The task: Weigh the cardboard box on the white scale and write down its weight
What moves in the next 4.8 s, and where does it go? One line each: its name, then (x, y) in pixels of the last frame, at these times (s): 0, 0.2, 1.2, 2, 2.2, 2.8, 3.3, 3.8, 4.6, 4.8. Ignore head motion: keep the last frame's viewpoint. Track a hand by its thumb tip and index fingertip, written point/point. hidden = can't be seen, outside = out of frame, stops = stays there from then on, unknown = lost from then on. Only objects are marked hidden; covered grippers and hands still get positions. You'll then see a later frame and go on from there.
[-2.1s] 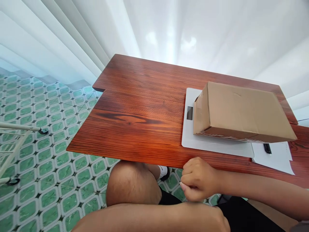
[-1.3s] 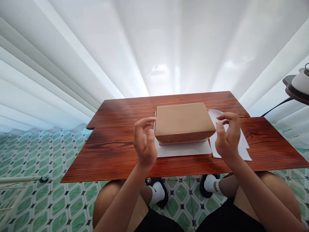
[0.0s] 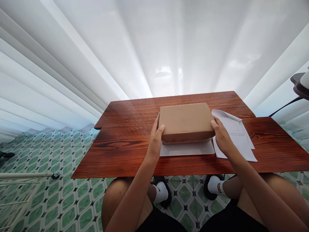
brown cardboard box: (186, 122) (187, 121) (181, 119) (140, 118) (131, 119) (124, 124) (125, 126) (125, 127) (126, 129) (126, 129)
left hand: (163, 125)/(161, 114) (163, 125)/(161, 114) (155, 124)/(153, 112) (111, 125)/(112, 114) (99, 126)/(102, 116) (96, 128)/(97, 120) (97, 128)/(97, 122) (101, 130)/(99, 123) (104, 134)/(102, 127) (105, 135)/(102, 127)
right hand: (213, 120)/(207, 115) (213, 120)/(207, 114) (208, 117)/(201, 110) (163, 112)/(160, 105) (153, 112)/(152, 106) (143, 115)/(141, 112) (144, 118)/(141, 117) (143, 119)/(142, 118) (143, 121)/(142, 117) (143, 121)/(143, 116)

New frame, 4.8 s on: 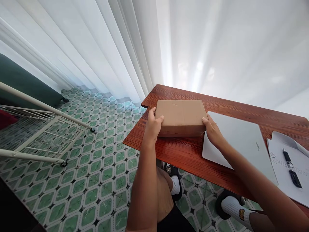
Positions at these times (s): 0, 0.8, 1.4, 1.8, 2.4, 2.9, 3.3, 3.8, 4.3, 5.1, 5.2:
black pen: (291, 168) (291, 168) (291, 168) (291, 168) (291, 168) (291, 165) outside stops
left hand: (162, 116)/(158, 107) (162, 113)/(165, 97) (242, 145)/(257, 148) (271, 188)/(284, 192) outside outside outside outside stops
right hand: (204, 117)/(198, 110) (211, 115)/(209, 108) (269, 141)/(258, 152) (288, 160)/(283, 170) (296, 167)/(280, 158) (291, 161)/(279, 158) (299, 157)/(292, 159) (287, 157)/(296, 167) stops

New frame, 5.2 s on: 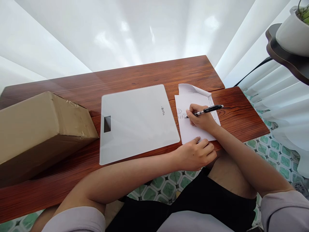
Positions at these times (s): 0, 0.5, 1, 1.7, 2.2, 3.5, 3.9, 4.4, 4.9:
black pen: (205, 111) (205, 111) (205, 112) (206, 110) (208, 114) hidden hidden (194, 116) (194, 116)
left hand: (207, 155)/(208, 154) (207, 154)/(208, 154) (207, 155)/(208, 154) (207, 154)/(208, 154) (208, 154)/(208, 154) (210, 166)/(220, 166) (176, 168)/(180, 170) unknown
right hand: (186, 111)/(194, 117) (188, 110)/(195, 116) (187, 110)/(194, 117) (188, 111)/(195, 116) (190, 104)/(193, 105) (186, 107)/(181, 101) (184, 110)/(182, 110) (153, 123)/(148, 112) (46, 136)/(65, 106)

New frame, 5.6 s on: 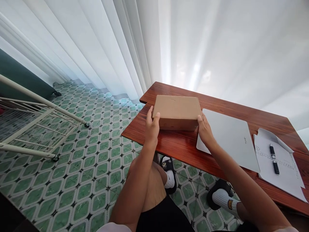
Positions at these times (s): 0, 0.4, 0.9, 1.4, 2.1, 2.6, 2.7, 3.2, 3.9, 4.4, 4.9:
brown cardboard box: (177, 111) (178, 112) (176, 111) (179, 107) (206, 107) (235, 113) (237, 115) (244, 120) (243, 126) (241, 128) (241, 128)
left hand: (157, 112)/(152, 106) (158, 114)/(153, 106) (158, 114)/(152, 104) (159, 114)/(153, 103) (186, 117)/(182, 103) (212, 126)/(210, 108) (214, 128)/(214, 109) (218, 132)/(217, 115) (221, 136)/(222, 118) (220, 136)/(223, 119) (218, 136)/(219, 119)
right hand: (199, 114)/(196, 109) (198, 115)/(195, 109) (199, 115)/(195, 109) (204, 116)/(199, 106) (238, 124)/(232, 111) (269, 136)/(260, 122) (271, 139)/(262, 124) (286, 145)/(274, 130) (283, 148)/(271, 134) (281, 148)/(267, 136) (280, 147)/(269, 137)

